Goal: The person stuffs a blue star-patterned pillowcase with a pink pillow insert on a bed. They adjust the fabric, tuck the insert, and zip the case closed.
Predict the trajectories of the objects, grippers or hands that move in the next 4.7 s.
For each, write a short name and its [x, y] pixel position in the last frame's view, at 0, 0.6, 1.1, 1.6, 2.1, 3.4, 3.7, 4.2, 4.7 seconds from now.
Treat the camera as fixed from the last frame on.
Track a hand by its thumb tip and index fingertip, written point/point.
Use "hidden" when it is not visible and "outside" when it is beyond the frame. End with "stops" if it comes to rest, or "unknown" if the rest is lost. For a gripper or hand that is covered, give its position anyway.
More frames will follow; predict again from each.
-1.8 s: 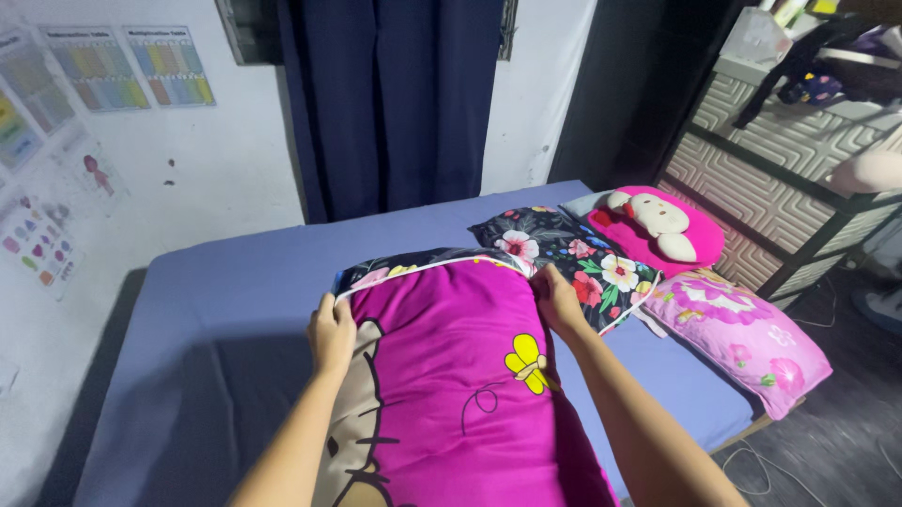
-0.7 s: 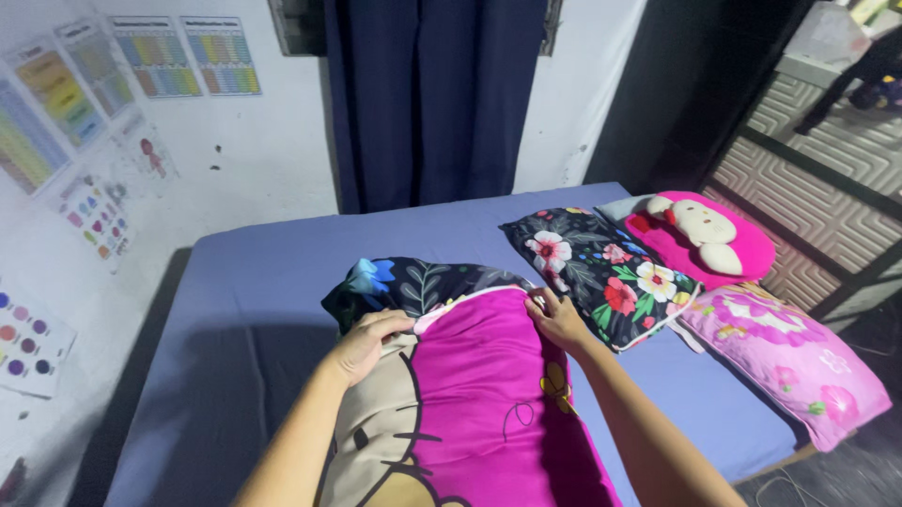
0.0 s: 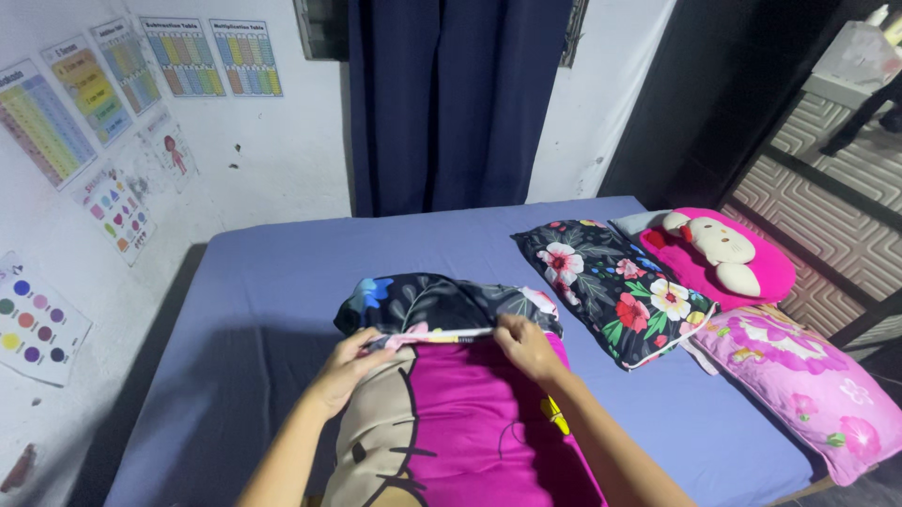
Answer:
pink Hello Kitty pillow: [458, 434] [464, 440] [473, 432] [472, 434] [473, 452] [493, 463] [496, 466] [499, 469] [497, 480]
black floral pillowcase: [444, 306] [450, 291] [457, 267] [461, 276] [465, 315] [486, 313] [491, 309] [494, 301] [468, 318]
left hand: [393, 352]/[393, 351] [350, 315]/[354, 319] [354, 291]/[370, 312] [355, 333]/[342, 315] [363, 374]/[368, 346] [420, 368]/[411, 372] [441, 349]/[435, 344] [476, 329]/[476, 321] [473, 359]/[478, 366]
right hand: [500, 332]/[505, 340] [503, 353]/[519, 346] [590, 290]/[605, 265] [585, 334]/[585, 327] [582, 385]/[576, 362] [570, 366]/[563, 356] [549, 356]/[543, 349] [536, 348]/[529, 340] [535, 351]/[523, 343]

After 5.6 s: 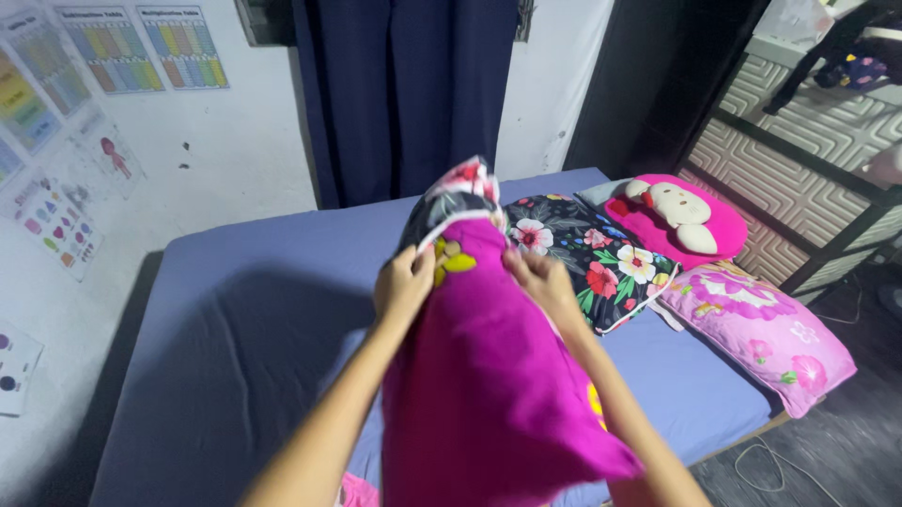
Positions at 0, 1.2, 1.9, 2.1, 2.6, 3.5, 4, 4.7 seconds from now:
pink Hello Kitty pillow: [479, 373] [462, 384] [466, 376] [468, 377] [474, 385] [452, 399] [447, 390] [406, 393]
black floral pillowcase: [454, 200] [449, 227] [446, 220] [441, 217] [458, 232] [493, 276] [440, 266] [464, 278]
left hand: [430, 247]/[421, 261] [459, 257]/[457, 256] [466, 258]/[463, 259] [477, 256]/[474, 252] [479, 273]/[473, 269] [446, 285]/[439, 277] [428, 293]/[418, 291] [377, 288]/[387, 275]
right hand: [507, 258]/[507, 275] [480, 268]/[484, 281] [494, 277]/[487, 262] [488, 280]/[487, 264] [508, 271]/[512, 262] [495, 335]/[501, 319] [496, 358]/[506, 353] [480, 346]/[481, 353]

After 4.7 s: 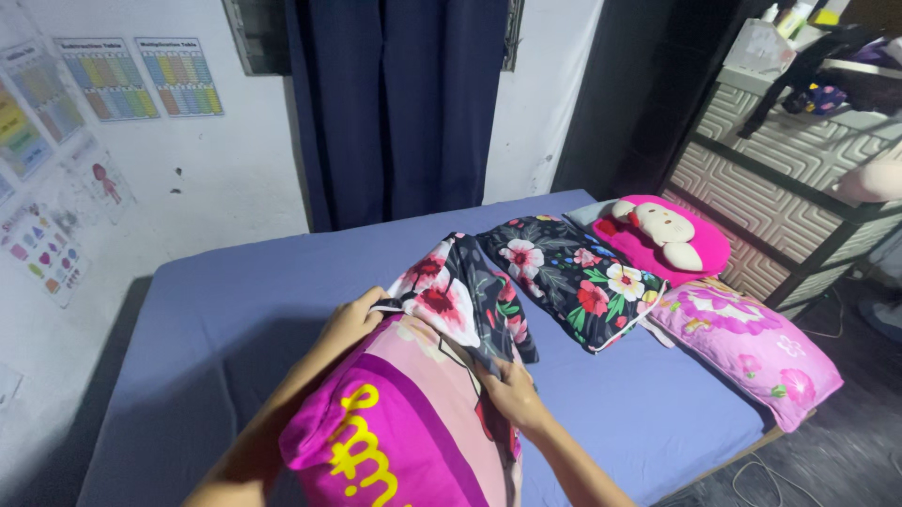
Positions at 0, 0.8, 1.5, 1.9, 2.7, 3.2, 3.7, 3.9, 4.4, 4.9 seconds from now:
pink Hello Kitty pillow: [406, 415] [408, 445] [392, 451] [395, 456] [371, 434] [442, 409] [451, 424] [454, 431] [462, 441] [433, 449]
black floral pillowcase: [462, 299] [449, 306] [400, 320] [402, 326] [358, 313] [454, 256] [429, 323] [460, 333] [559, 364] [400, 362]
left hand: [377, 310]/[386, 297] [441, 376]/[440, 341] [408, 373]/[413, 349] [382, 368]/[410, 350] [347, 341]/[349, 320] [432, 282]/[423, 276] [454, 339]/[445, 341] [432, 345]/[426, 343] [433, 356]/[435, 345] [456, 328]/[452, 329]
right hand: [479, 366]/[481, 374] [455, 367]/[440, 355] [464, 378]/[461, 364] [500, 388]/[493, 376] [458, 379]/[463, 371] [446, 310]/[448, 298] [496, 337]/[502, 321] [496, 351]/[502, 334] [495, 369]/[508, 361] [481, 373]/[493, 344]

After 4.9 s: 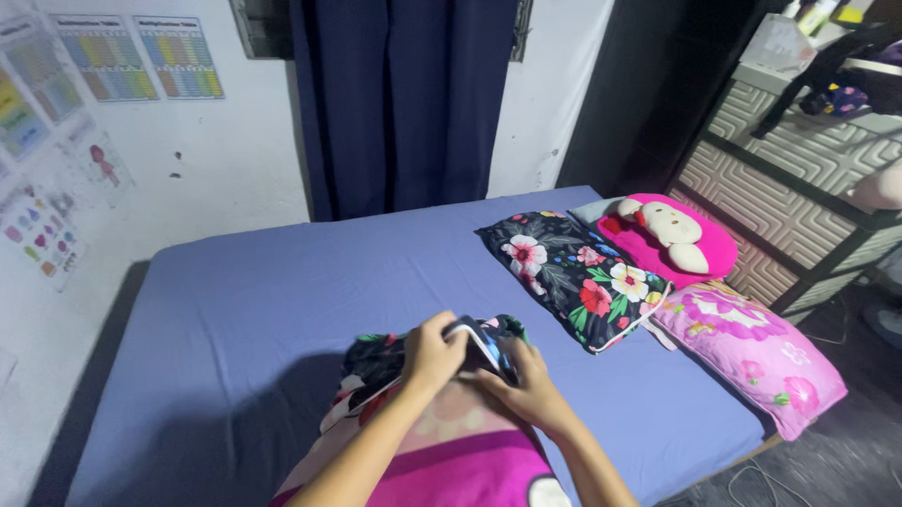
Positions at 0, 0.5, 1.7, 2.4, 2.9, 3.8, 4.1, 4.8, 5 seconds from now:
pink Hello Kitty pillow: [434, 451] [410, 465] [428, 395] [437, 384] [454, 383] [447, 374] [451, 381] [485, 370] [496, 358]
black floral pillowcase: [402, 359] [447, 364] [327, 312] [340, 340] [362, 349] [333, 326] [339, 376] [362, 381] [363, 389]
left hand: [461, 327]/[457, 327] [370, 391]/[370, 365] [366, 278]/[365, 285] [377, 298]/[367, 302] [375, 328]/[380, 325] [412, 264]/[398, 271] [384, 339]/[382, 329] [425, 347]/[431, 345] [465, 297]/[468, 310]
right hand: [485, 373]/[498, 343] [455, 375]/[435, 367] [481, 394]/[488, 321] [476, 317]/[476, 314] [493, 313]/[495, 310] [496, 328]/[506, 312] [498, 288]/[496, 306] [498, 374]/[519, 375] [529, 348]/[548, 353]

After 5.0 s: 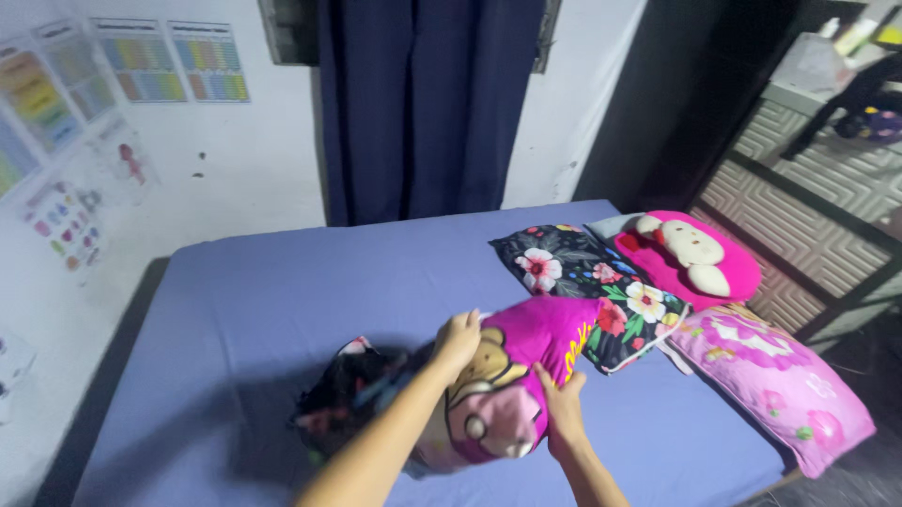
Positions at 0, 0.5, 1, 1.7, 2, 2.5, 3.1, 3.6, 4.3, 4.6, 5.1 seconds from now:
pink Hello Kitty pillow: [505, 377] [516, 317] [554, 365] [545, 332] [509, 293] [487, 281] [453, 309] [433, 313] [488, 253] [497, 251] [482, 247]
black floral pillowcase: [366, 401] [410, 392] [501, 459] [374, 353] [367, 351] [406, 398] [383, 404] [451, 423] [498, 387] [498, 379] [472, 370]
left hand: [476, 313]/[478, 327] [479, 261]/[478, 258] [454, 379]/[457, 378] [540, 228]/[528, 244] [447, 159]/[441, 185] [412, 189]/[422, 207] [360, 228]/[358, 234] [304, 273]/[305, 271] [325, 221]/[332, 218] [342, 219]/[349, 215] [348, 189]/[346, 199]
right hand: [539, 369]/[559, 376] [575, 277]/[604, 270] [590, 329]/[614, 323] [589, 332]/[602, 334] [503, 370]/[517, 360] [507, 363]/[512, 348] [501, 383]/[496, 371] [537, 357]/[542, 347] [615, 277]/[624, 265] [643, 254]/[635, 250] [640, 272]/[640, 284]

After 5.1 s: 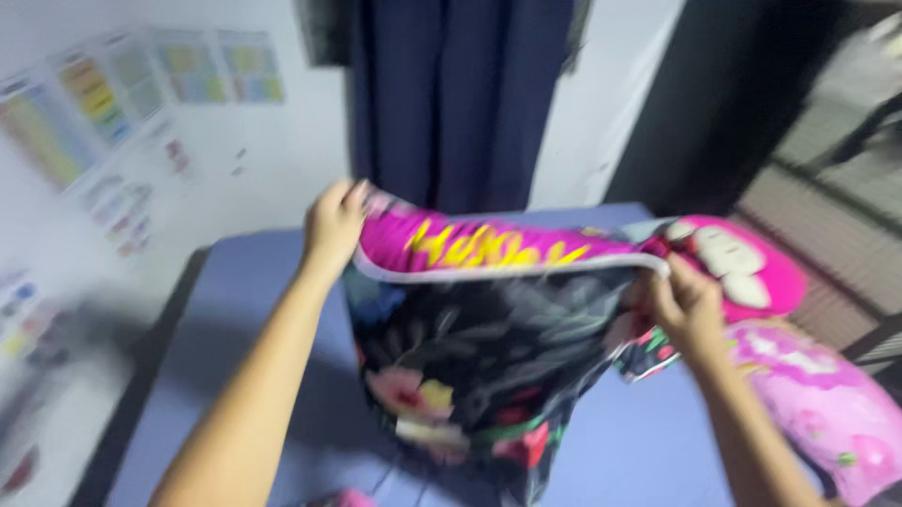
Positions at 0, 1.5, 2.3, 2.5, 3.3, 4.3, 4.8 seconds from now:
pink Hello Kitty pillow: [486, 251] [473, 385] [443, 410] [446, 398] [406, 376] [410, 367] [466, 380]
black floral pillowcase: [472, 373] [431, 424] [404, 438] [409, 431] [397, 413] [417, 424] [438, 432]
left hand: [356, 191]/[355, 201] [354, 253]/[349, 259] [337, 297]/[329, 302] [343, 297]/[335, 297] [489, 402]/[490, 367] [488, 400]/[492, 369] [446, 384]/[447, 337]
right hand: [647, 280]/[647, 292] [467, 345]/[467, 334] [535, 408]/[536, 414] [537, 389]/[538, 396] [518, 387]/[516, 399] [541, 353]/[541, 375] [559, 356]/[563, 382]

